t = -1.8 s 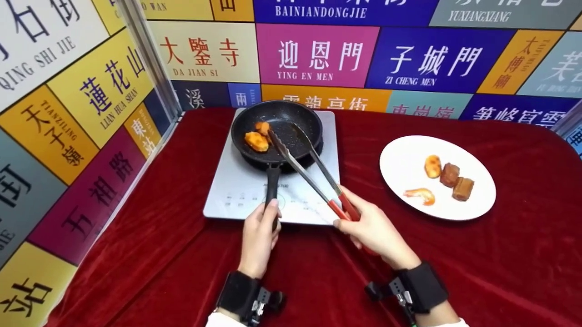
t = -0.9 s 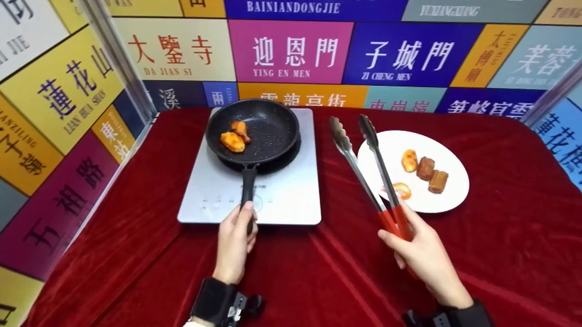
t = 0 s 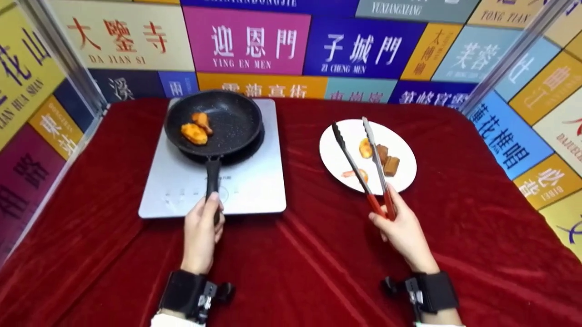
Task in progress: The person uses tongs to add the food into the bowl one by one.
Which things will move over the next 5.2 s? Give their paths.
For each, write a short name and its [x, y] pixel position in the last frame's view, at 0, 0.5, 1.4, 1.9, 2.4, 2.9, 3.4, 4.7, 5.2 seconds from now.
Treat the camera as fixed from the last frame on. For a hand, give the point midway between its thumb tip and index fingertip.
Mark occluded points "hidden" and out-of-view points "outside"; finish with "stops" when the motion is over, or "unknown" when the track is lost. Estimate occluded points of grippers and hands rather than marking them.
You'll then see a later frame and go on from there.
yellow-orange chicken wing piece: [366, 148] [366, 148] [366, 148] [366, 148] [366, 148] [363, 148] [365, 153] [342, 145] [334, 137]
right hand: [382, 194] [386, 195] [381, 197] [380, 189] [378, 183] [385, 188] [383, 189] [372, 180] [362, 174]

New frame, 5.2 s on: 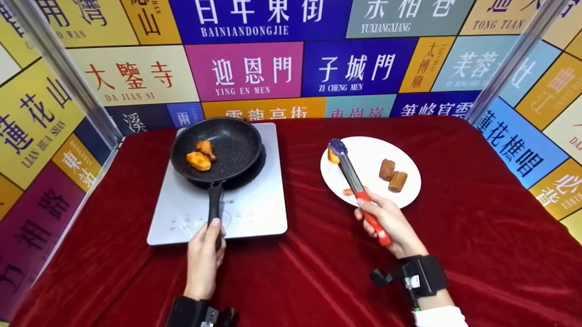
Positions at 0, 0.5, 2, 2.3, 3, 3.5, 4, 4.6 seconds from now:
metal tongs with red handles: [358, 187] [338, 187] [288, 200] [283, 195] [263, 174] [250, 161] [244, 158] [239, 158]
yellow-orange chicken wing piece: [333, 155] [311, 153] [256, 165] [249, 162] [229, 148] [221, 142] [214, 145] [209, 151]
right hand: [360, 192] [344, 196] [299, 207] [294, 203] [268, 181] [256, 162] [248, 160] [244, 160]

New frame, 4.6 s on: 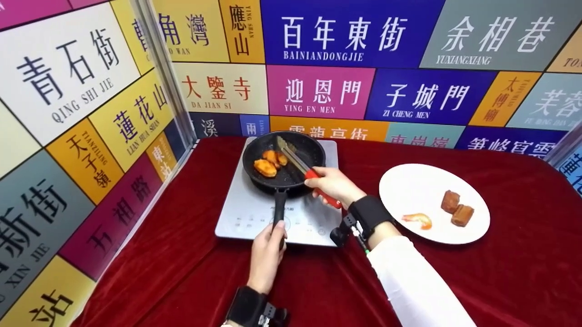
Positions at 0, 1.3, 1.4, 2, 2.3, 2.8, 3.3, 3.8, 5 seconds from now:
metal tongs with red handles: [306, 169] [326, 202] [329, 205] [356, 218] [382, 219] [422, 219] [437, 221] [448, 226] [446, 232]
right hand: [310, 172] [341, 210] [343, 214] [373, 232] [395, 233] [433, 234] [447, 239] [459, 244] [453, 245]

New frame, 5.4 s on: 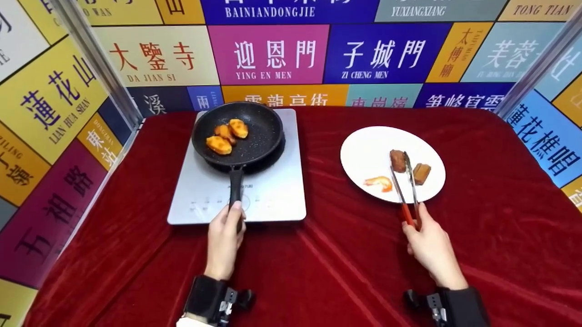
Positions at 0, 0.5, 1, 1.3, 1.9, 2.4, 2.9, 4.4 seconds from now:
metal tongs with red handles: [407, 195] [407, 198] [412, 196] [415, 194] [415, 194] [404, 192] [390, 193] [325, 197]
dark brown pork rib piece: [398, 161] [394, 161] [390, 158] [389, 154] [386, 154] [373, 150] [353, 146] [271, 150]
right hand: [415, 206] [421, 210] [421, 206] [426, 208] [428, 208] [418, 207] [405, 208] [348, 215]

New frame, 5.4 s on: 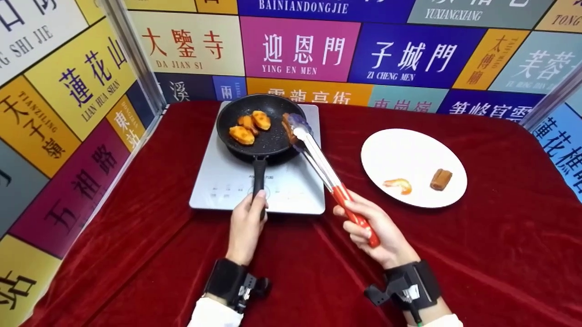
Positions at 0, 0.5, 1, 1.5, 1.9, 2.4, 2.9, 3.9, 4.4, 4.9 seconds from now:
metal tongs with red handles: [329, 176] [323, 165] [314, 158] [311, 153] [306, 146] [301, 139] [303, 141] [314, 158] [313, 169] [318, 176]
dark brown pork rib piece: [289, 128] [285, 119] [284, 119] [280, 117] [278, 114] [275, 116] [277, 117] [279, 122] stops
right hand: [347, 192] [340, 178] [329, 169] [325, 160] [320, 149] [315, 147] [318, 145] [331, 173] [334, 185] [340, 198]

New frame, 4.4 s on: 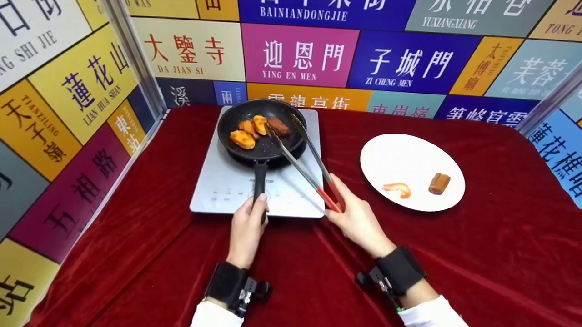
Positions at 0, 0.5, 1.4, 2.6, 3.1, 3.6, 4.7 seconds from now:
metal tongs with red handles: [314, 173] [319, 180] [365, 190] [415, 221] [417, 224] [421, 224] [426, 222]
orange and white shrimp: [397, 188] [397, 188] [397, 188] [397, 188] [397, 188] [405, 186] [391, 176]
right hand: [334, 189] [341, 202] [379, 212] [427, 236] [431, 238] [436, 234] [436, 235]

